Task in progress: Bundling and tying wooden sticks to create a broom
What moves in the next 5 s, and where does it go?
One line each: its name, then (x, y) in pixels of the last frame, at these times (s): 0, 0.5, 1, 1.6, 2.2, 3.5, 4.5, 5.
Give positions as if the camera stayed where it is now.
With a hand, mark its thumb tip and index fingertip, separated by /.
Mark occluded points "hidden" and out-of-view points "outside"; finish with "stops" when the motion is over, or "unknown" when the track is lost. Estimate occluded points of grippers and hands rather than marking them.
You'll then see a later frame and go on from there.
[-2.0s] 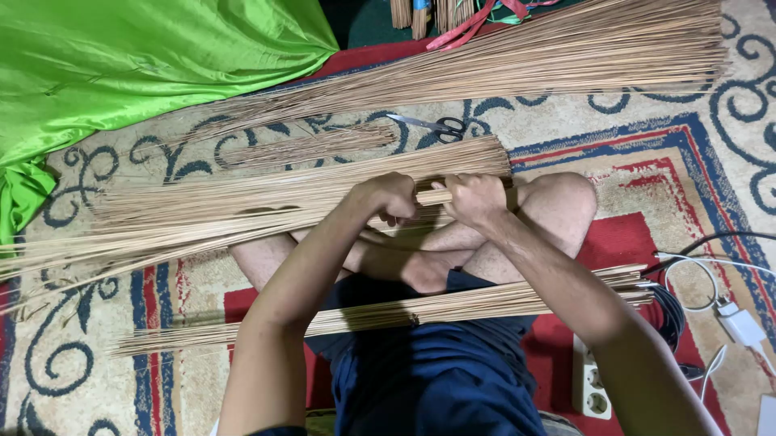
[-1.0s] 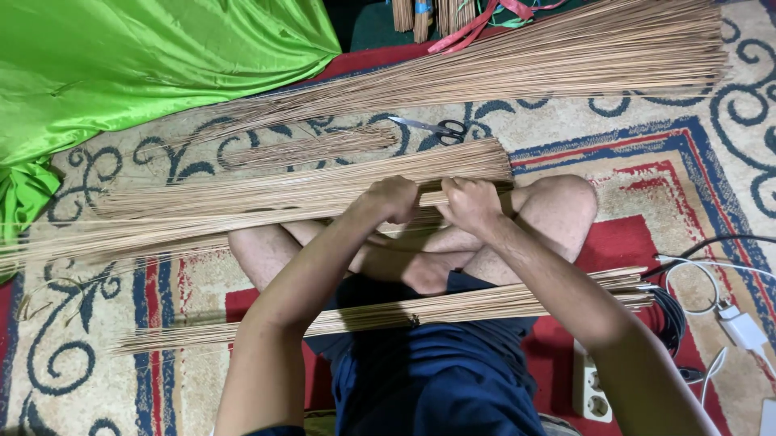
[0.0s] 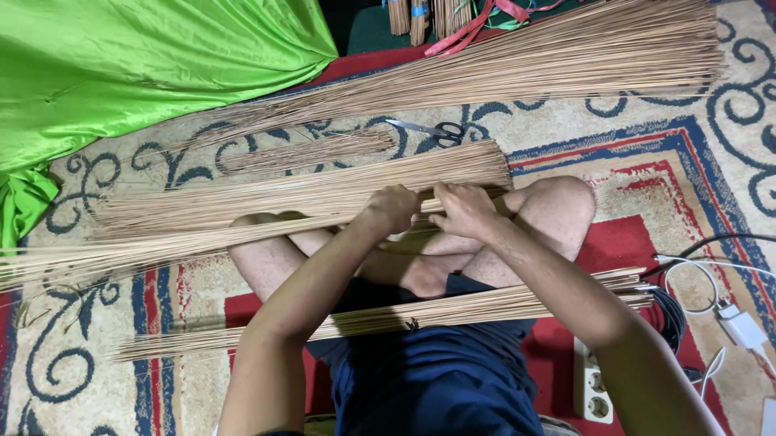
bundle of long thin sticks: (273, 229) (271, 230) (272, 215) (272, 217) (272, 212) (262, 231) (283, 271) (303, 291)
left hand: (405, 217)/(405, 215) (402, 221)/(401, 224) (409, 219)/(404, 212) (411, 210)/(404, 209) (406, 211)/(406, 213) (394, 221)/(395, 220) (417, 253)/(411, 252) (446, 284)/(434, 276)
right hand: (435, 219)/(443, 201) (439, 213)/(445, 208) (441, 208)/(451, 208) (440, 214)/(448, 210) (444, 221)/(455, 219) (462, 182)/(456, 162) (464, 242)/(470, 236) (451, 276)/(456, 269)

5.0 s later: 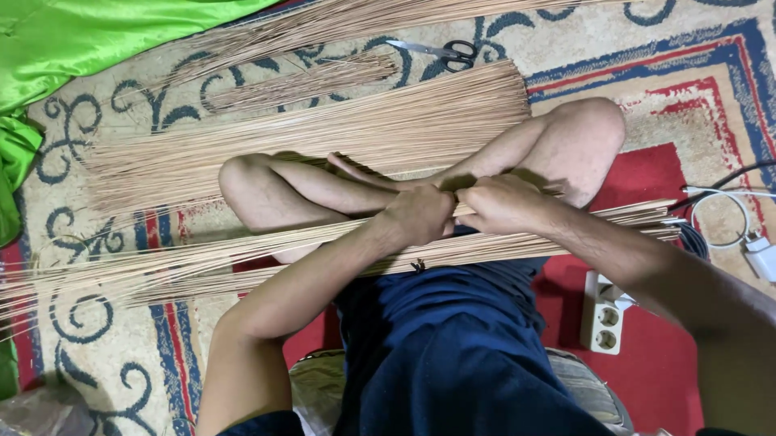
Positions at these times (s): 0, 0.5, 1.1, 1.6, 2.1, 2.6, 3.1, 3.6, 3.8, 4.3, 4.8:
bundle of long thin sticks: (303, 239) (346, 246) (386, 257) (396, 252) (399, 250) (392, 252) (398, 252) (379, 225) (333, 197) (287, 179) (268, 190)
left hand: (453, 227)/(441, 219) (462, 230)/(446, 228) (430, 256)/(424, 246) (429, 257)/(433, 244) (426, 254)/(443, 231) (428, 269)/(426, 237) (433, 265)/(438, 240) (415, 232)/(416, 215) (413, 199)/(403, 178) (367, 169)/(363, 158) (394, 161)/(387, 152)
right hand: (459, 219)/(464, 212) (485, 222)/(485, 211) (508, 240)/(519, 222) (525, 240)/(538, 222) (529, 241)/(547, 223) (554, 251)/(532, 215) (538, 238)/(531, 225) (524, 199)/(519, 192) (480, 176)/(472, 163) (474, 164)/(481, 148) (474, 115)/(476, 91)

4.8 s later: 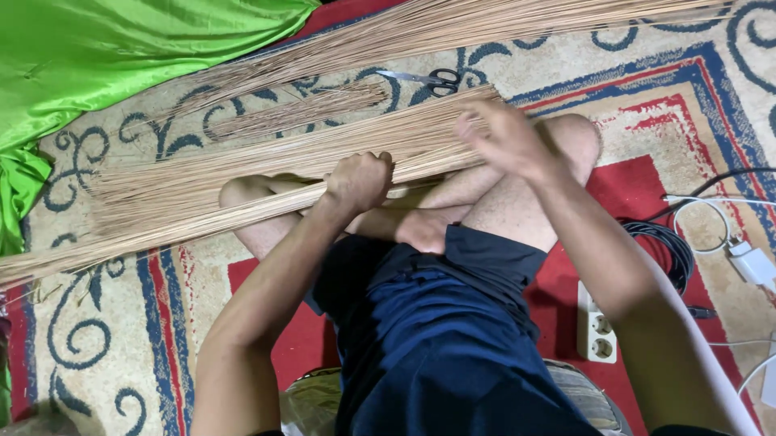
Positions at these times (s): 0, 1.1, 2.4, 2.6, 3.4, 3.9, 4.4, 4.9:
bundle of long thin sticks: (267, 208) (271, 209) (264, 232) stops
left hand: (386, 178)/(379, 170) (386, 194)/(380, 181) (389, 184)/(373, 190) (388, 187)/(372, 193) (386, 185)/(373, 190) (390, 191)/(374, 197) stops
right hand: (457, 131)/(458, 111) (509, 89)/(448, 99) (469, 140)/(473, 129) (466, 139)/(474, 129) (464, 141)/(472, 135) (463, 138)/(468, 134) (465, 147)/(466, 144) (562, 107)/(514, 102)

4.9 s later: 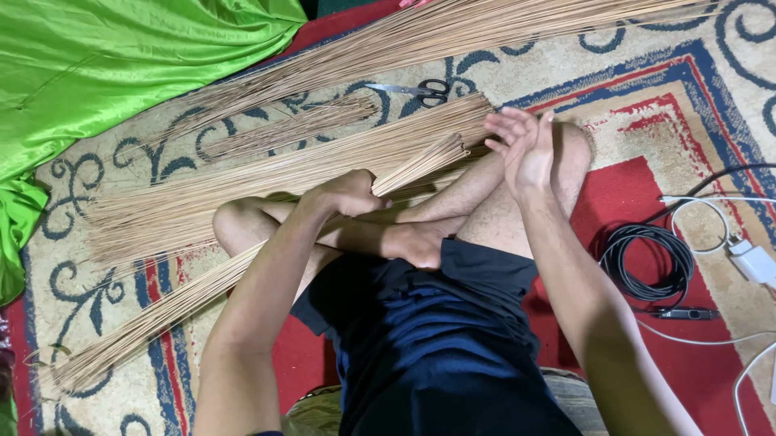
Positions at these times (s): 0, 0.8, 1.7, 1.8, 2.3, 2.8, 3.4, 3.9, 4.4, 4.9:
bundle of long thin sticks: (261, 253) (254, 234) (262, 238) (260, 235) (249, 214) (246, 221) (240, 198) (244, 219) (239, 211) (244, 213)
left hand: (389, 204)/(372, 208) (382, 220)/(367, 217) (383, 214)/(373, 210) (374, 212)/(366, 210) (384, 203)/(378, 192) (399, 196)/(389, 195) (404, 186)/(399, 181) (402, 193)/(393, 187) (398, 189)/(391, 179) (389, 198)/(386, 192)
right hand: (552, 114)/(504, 110) (516, 91)/(464, 91) (507, 104)/(451, 104) (505, 99)/(452, 101) (434, 205)/(442, 188) (442, 166)/(435, 158) (435, 192)/(436, 179) (437, 184)/(430, 161) (436, 182)/(439, 173) (435, 194)/(426, 163)

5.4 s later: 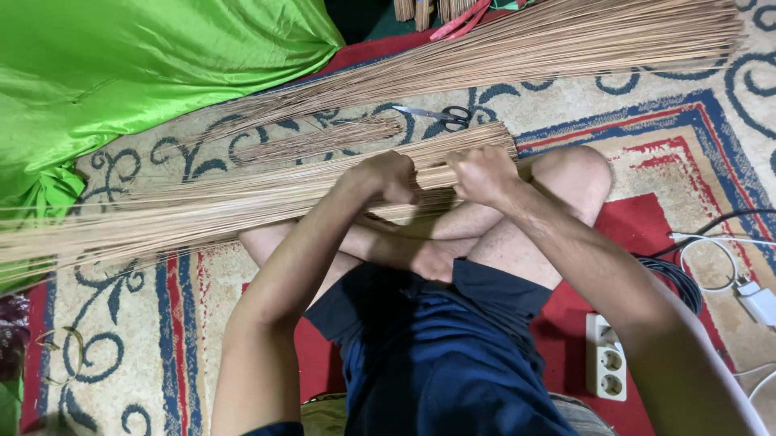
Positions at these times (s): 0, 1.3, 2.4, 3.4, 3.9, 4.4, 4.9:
bundle of long thin sticks: (261, 207) (246, 240) (256, 250) (256, 255) (256, 261) (269, 248) (271, 236)
left hand: (417, 207)/(402, 193) (401, 202)/(396, 196) (404, 210)/(391, 212) (412, 214)/(396, 216) (414, 213)/(399, 217) (430, 222)/(415, 223) (429, 225)/(412, 221)
right hand: (461, 186)/(460, 172) (507, 113)/(475, 108) (467, 175)/(464, 170) (461, 182)/(463, 180) (473, 180)/(469, 175) (505, 128)/(461, 137) (513, 121)/(469, 127)

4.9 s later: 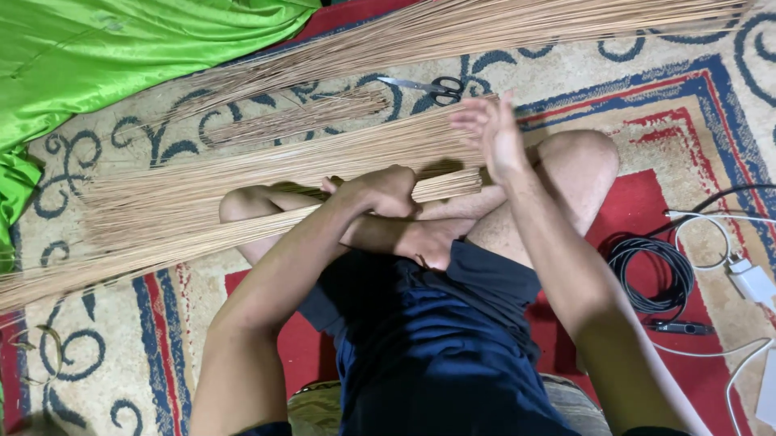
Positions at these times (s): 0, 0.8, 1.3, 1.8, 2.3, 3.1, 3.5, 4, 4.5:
bundle of long thin sticks: (249, 230) (251, 228) (251, 230) (243, 191) (248, 210) (248, 209) (243, 225) (252, 226) (245, 188)
left hand: (421, 212)/(403, 207) (429, 210)/(411, 203) (410, 202)/(394, 198) (405, 188)/(405, 190) (425, 195)/(403, 178) (416, 183)/(405, 172) (397, 185)/(392, 180) (413, 190)/(409, 185) (413, 181)/(409, 177)
right hand: (513, 93)/(463, 99) (510, 96)/(456, 96) (523, 96)/(470, 92) (437, 206)/(442, 200) (463, 157)/(453, 154) (451, 172)/(452, 159) (457, 142)/(453, 122) (504, 93)/(449, 96) (444, 200)/(448, 193)

